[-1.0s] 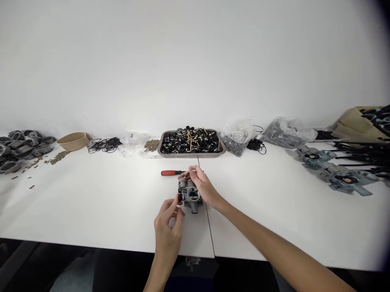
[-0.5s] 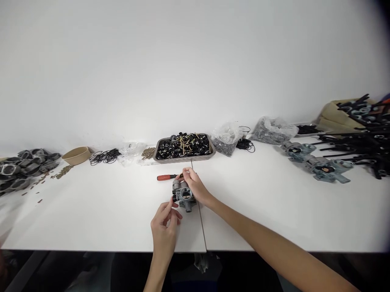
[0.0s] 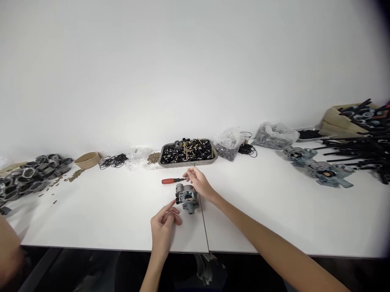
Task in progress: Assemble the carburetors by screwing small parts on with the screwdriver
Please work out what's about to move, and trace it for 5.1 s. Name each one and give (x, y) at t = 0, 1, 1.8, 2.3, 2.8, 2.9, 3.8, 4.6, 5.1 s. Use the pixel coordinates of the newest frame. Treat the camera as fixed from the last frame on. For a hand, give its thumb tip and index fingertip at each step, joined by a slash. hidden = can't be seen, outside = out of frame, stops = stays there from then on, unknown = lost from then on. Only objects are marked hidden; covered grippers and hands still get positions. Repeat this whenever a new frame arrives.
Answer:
red-handled screwdriver: (171, 181) (137, 161) (141, 164) (137, 160) (153, 162) (159, 164) (164, 166) (175, 152) (170, 149)
left hand: (174, 212)/(176, 201) (134, 157)/(135, 160) (143, 160)/(141, 160) (136, 156)/(135, 157) (148, 157)/(149, 160) (155, 159)/(156, 162) (160, 160)/(162, 163) (179, 148)/(177, 148) (176, 146)/(175, 147)
right hand: (188, 171)/(187, 174) (197, 175)/(194, 176) (194, 177)/(194, 177) (194, 178)/(194, 177) (191, 174)/(190, 175) (189, 176)/(189, 176) (189, 177)/(191, 178) (190, 174)/(193, 174) (190, 172)/(193, 172)

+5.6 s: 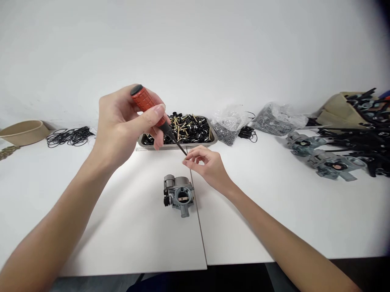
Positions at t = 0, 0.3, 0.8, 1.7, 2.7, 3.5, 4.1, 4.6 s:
red-handled screwdriver: (155, 114) (157, 117) (158, 117) (159, 116) (164, 135) (179, 147) (183, 156) (181, 160)
left hand: (172, 109)/(166, 113) (173, 110)/(166, 117) (175, 110)/(167, 116) (173, 116)/(171, 79) (179, 136)/(186, 110) (195, 149)/(200, 131) (191, 151)/(215, 121) (189, 175)/(222, 154)
right hand: (184, 161)/(187, 161) (184, 159)/(187, 160) (185, 160)/(188, 160) (179, 177)/(185, 173) (173, 212)/(163, 202) (173, 209)/(164, 202) stops

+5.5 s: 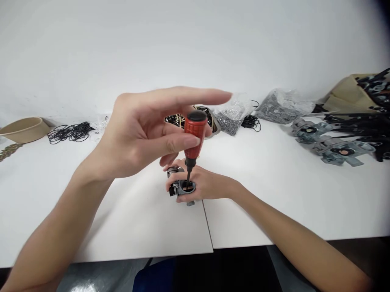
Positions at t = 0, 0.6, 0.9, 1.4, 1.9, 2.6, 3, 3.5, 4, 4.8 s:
red-handled screwdriver: (193, 144) (185, 148) (187, 147) (186, 141) (192, 140) (193, 142) (194, 144) (198, 146) (199, 147) (191, 148)
left hand: (194, 145)/(229, 113) (197, 148)/(214, 135) (198, 154)/(213, 138) (196, 140)/(205, 112) (207, 152)/(212, 101) (208, 154)/(214, 110) (215, 165)/(222, 109) (208, 166)/(216, 108) (209, 164)/(229, 101) (195, 160)/(230, 112)
right hand: (178, 200)/(169, 192) (176, 202)/(168, 192) (182, 206)/(167, 184) (201, 75)/(185, 92) (171, 123)/(200, 122) (165, 118)/(190, 132) (161, 127)/(214, 129) (178, 130)/(220, 127) (173, 135)/(206, 130) (192, 133)/(183, 144)

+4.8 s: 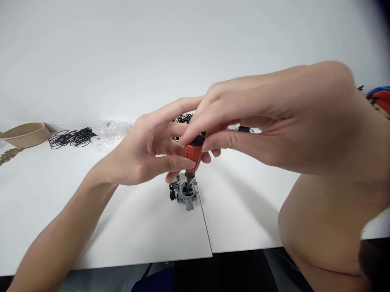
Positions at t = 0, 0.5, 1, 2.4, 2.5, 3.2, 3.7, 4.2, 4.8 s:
red-handled screwdriver: (193, 155) (176, 147) hidden (184, 153) (185, 153) (190, 151) (185, 149) (139, 148) (143, 160)
grey metal carburetor: (185, 191) (185, 191) (183, 192) (183, 192) (184, 192) (184, 192) (184, 192) (183, 189) (195, 188)
left hand: (196, 165)/(224, 127) (189, 155)/(211, 102) unknown
right hand: (194, 143)/(187, 152) (214, 125)/(206, 125) (180, 208)/(167, 196) (177, 202)/(170, 196) (177, 202)/(171, 196) (176, 202)/(170, 196) (175, 202)/(170, 196) (177, 202)/(171, 181) (201, 192)/(197, 185)

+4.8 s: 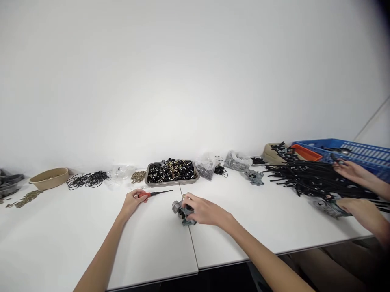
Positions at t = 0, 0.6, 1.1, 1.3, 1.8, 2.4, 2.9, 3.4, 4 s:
grey metal carburetor: (184, 212) (278, 200) hidden hidden hidden (263, 187) stops
left hand: (149, 195)/(145, 193) (149, 194)/(146, 193) (149, 194)/(146, 192) (149, 193)/(146, 192) (149, 197)/(149, 195) (146, 197)/(147, 190) (144, 198)/(146, 190) (141, 196)/(144, 190) (149, 197)/(148, 196)
right hand: (189, 216)/(186, 210) (286, 202)/(278, 197) unknown

